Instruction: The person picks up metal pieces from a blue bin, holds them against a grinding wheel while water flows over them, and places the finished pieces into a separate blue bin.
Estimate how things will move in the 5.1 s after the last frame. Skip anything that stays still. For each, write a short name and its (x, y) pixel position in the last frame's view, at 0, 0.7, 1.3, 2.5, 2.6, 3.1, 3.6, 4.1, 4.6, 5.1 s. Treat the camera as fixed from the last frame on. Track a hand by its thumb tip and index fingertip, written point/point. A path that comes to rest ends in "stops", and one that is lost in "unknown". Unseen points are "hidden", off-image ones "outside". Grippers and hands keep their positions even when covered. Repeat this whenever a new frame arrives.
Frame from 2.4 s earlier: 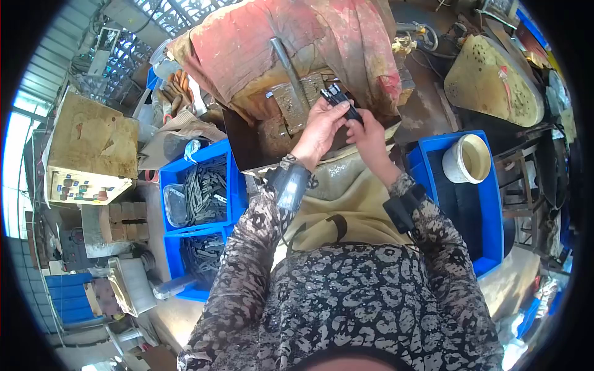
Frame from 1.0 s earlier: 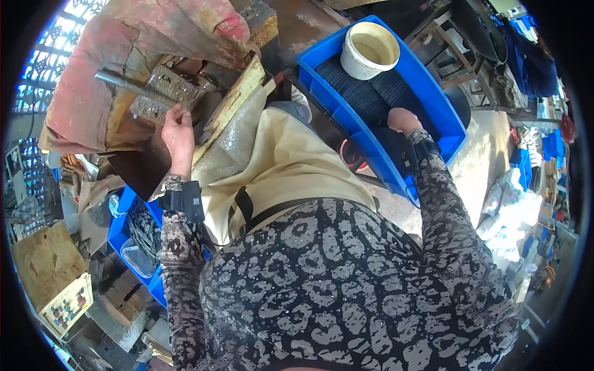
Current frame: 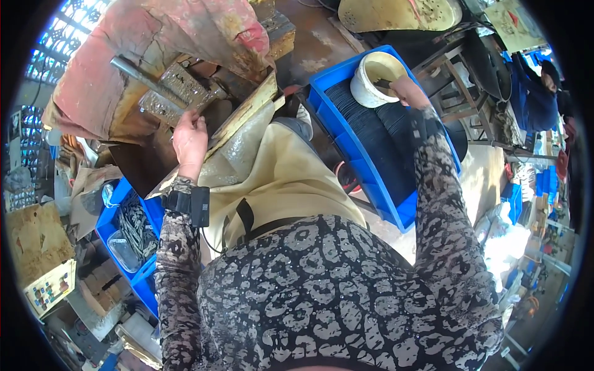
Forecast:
bunch of dark metal strips: (383, 84) (388, 88) (384, 89) (360, 115) (379, 125) (359, 122) hidden hidden hidden hidden
left hand: (200, 119)/(195, 110) (200, 120)/(195, 113) (201, 120)/(197, 114) (199, 121)/(195, 115) (203, 119)/(199, 113) (202, 120)/(198, 115) (201, 123)/(198, 117) (201, 122)/(198, 118) (200, 124)/(197, 120) (211, 120)/(210, 124)
right hand: (390, 90)/(396, 95) (395, 95)/(397, 102) (388, 91)/(387, 88) (366, 125)/(365, 124) (364, 126)/(361, 125) (355, 116)/(357, 125) (360, 110)/(364, 120) (349, 118)/(359, 130) (349, 128)/(366, 126) (369, 125)/(372, 120)

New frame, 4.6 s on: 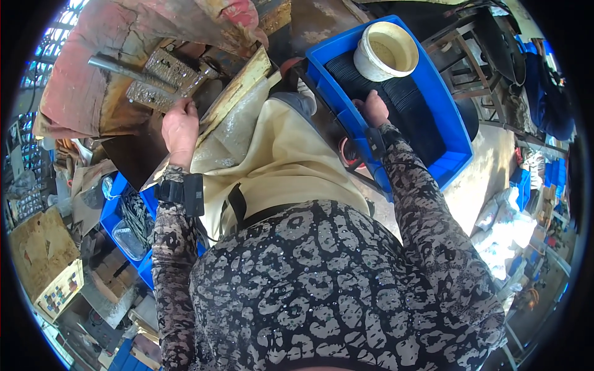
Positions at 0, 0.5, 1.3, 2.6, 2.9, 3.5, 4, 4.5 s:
hinged metal clamp with lever handle: (158, 83) (158, 83) (160, 72) (176, 48) (180, 40) (182, 37) (181, 44) (155, 77)
dark flat metal strip: hidden hidden hidden hidden (146, 263) hidden hidden (146, 280)
left hand: (192, 104)/(189, 100) (203, 99)/(202, 103) (149, 244)/(145, 240) (152, 236)/(151, 230) (152, 265)/(148, 261) (189, 250)/(191, 248) (186, 238)/(190, 237) (147, 276)/(148, 273)
right hand: (352, 101)/(371, 99) (373, 98)/(377, 93) (106, 38)/(124, 11) (122, 9)/outside (133, 1)/outside (131, 0)/outside (126, 11)/(136, 0) (103, 46)/(115, 31)

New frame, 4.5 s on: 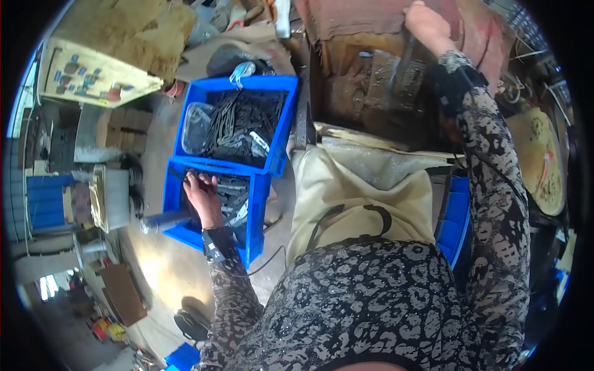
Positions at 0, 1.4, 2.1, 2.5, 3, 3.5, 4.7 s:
hinged metal clamp with lever handle: (401, 74) (397, 95) (402, 126) (401, 130) (401, 130) (406, 129) (401, 67)
dark flat metal strip: (181, 176) (356, 59) (352, 73) (394, 84) (378, 88) (390, 103) hidden
dark flat metal strip: (203, 180) (348, 55) hidden hidden hidden hidden hidden
dark flat metal strip: hidden (398, 78) (372, 77) (436, 98) (420, 113) (400, 187) (418, 13)
left hand: (188, 175)/(190, 173) (350, 76)/(355, 67) (358, 94)/(355, 92) (386, 109)/(398, 94) (366, 92)/(373, 85) (363, 101)/(382, 100) (512, 270)/(536, 217)
right hand: (405, 9)/(418, 14) (411, 99)/(425, 99) (393, 193)/(401, 168) (425, 89)/(417, 90) (410, 116)/(409, 112) (395, 201)/(397, 179) (407, 13)/(411, 11)

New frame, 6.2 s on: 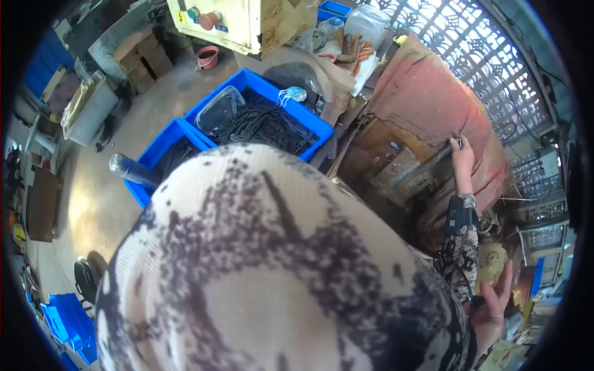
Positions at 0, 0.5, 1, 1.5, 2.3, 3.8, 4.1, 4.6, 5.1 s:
hinged metal clamp with lever handle: (412, 175) (414, 174) (406, 178) (406, 177) (402, 177) (400, 189) (391, 213) stops
dark flat metal strip: hidden hidden hidden hidden hidden (395, 162) (392, 195) (383, 184) (403, 209)
dark flat metal strip: hidden hidden (363, 146) (374, 154) (369, 162) (371, 150) (383, 164) hidden hidden
dark flat metal strip: (459, 141) (456, 140) (448, 137) (449, 135) (447, 131) (431, 181) (384, 256) (400, 249) (417, 213)
left hand: (413, 103)/(433, 78) (384, 132)/(399, 121) (344, 150)/(359, 151) (355, 163)/(367, 165) (353, 175)/(357, 174) (351, 169)/(365, 160) (366, 173)/(371, 173) (361, 177)/(356, 179) (390, 212)/(394, 209)
right hand: (450, 137)/(456, 133) (449, 140)/(456, 136) (445, 140)/(449, 138) (446, 136)/(449, 137) (444, 133)/(447, 135) (433, 188)/(435, 186) (381, 257)/(390, 250) (384, 256)/(384, 250) (421, 205)/(419, 197)

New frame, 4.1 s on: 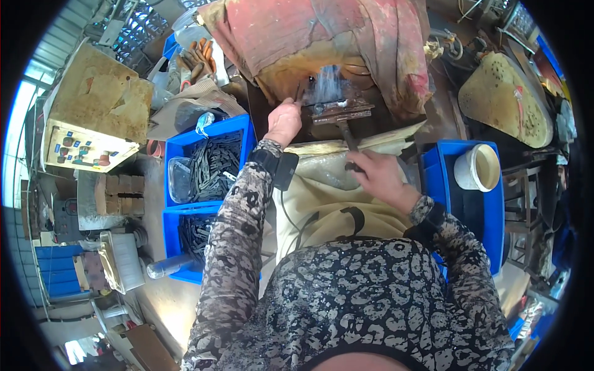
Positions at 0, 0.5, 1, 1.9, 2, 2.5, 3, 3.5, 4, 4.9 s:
hinged metal clamp with lever handle: (343, 122) (342, 126) (342, 126) (342, 126) (342, 126) (342, 126) (340, 115) (327, 79) stops
dark flat metal strip: (334, 107) (320, 106) (335, 114) hidden hidden hidden hidden hidden hidden hidden
dark flat metal strip: (298, 94) hidden hidden (332, 106) (332, 107) (335, 108) hidden hidden hidden hidden
dark flat metal strip: (354, 167) (363, 149) (351, 104) (378, 105) (376, 102) (378, 98) (378, 99) (374, 93) (378, 100) (387, 103)
left hand: (295, 114)/(299, 109) (299, 118)/(298, 124) (326, 127)/(327, 122) (309, 113)/(321, 105) (308, 112)/(320, 105) (301, 115)/(311, 107) (345, 160)/(357, 152) (324, 36)/(313, 23) (313, 51)/(298, 32) (206, 205)/(206, 201)
right hand: (354, 170)/(354, 158) (351, 168)/(351, 161) (345, 94)/(339, 90) (379, 110)/(381, 103) (378, 108)/(381, 104) (380, 103)/(383, 100) (380, 103)/(385, 103) (380, 103)/(384, 104) (380, 104)/(384, 103) (387, 109)/(390, 102)

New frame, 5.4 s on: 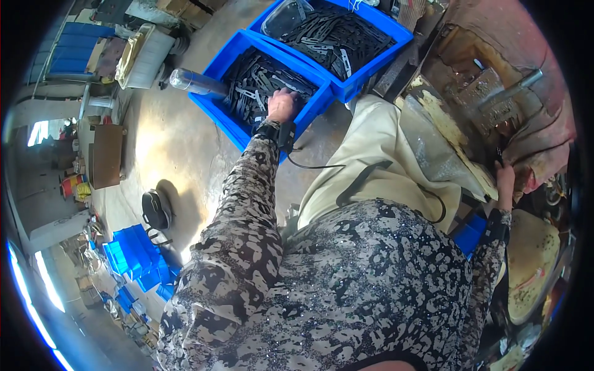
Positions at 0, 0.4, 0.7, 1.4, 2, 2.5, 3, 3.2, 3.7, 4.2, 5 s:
dark flat metal strip: hidden hidden hidden (289, 39) (316, 43) hidden hidden hidden (334, 42) (416, 30) (469, 83)
left hand: (299, 101)/(298, 97) (302, 102)/(297, 98) (296, 103)/(294, 96) (283, 45)/(281, 42) (302, 29)/(313, 40) (339, 55)/(334, 57) (318, 53)/(314, 55) (338, 53)/(327, 52) (336, 26)/(333, 30) (424, 39)/(419, 37) (460, 89)/(467, 78)
right hand: (497, 162)/(502, 157) (498, 163)/(502, 159) (497, 160)/(501, 156) (497, 161)/(500, 157) (498, 162)/(501, 158) (502, 164)/(506, 162) (500, 155)/(502, 156) (500, 166)/(501, 169) unknown

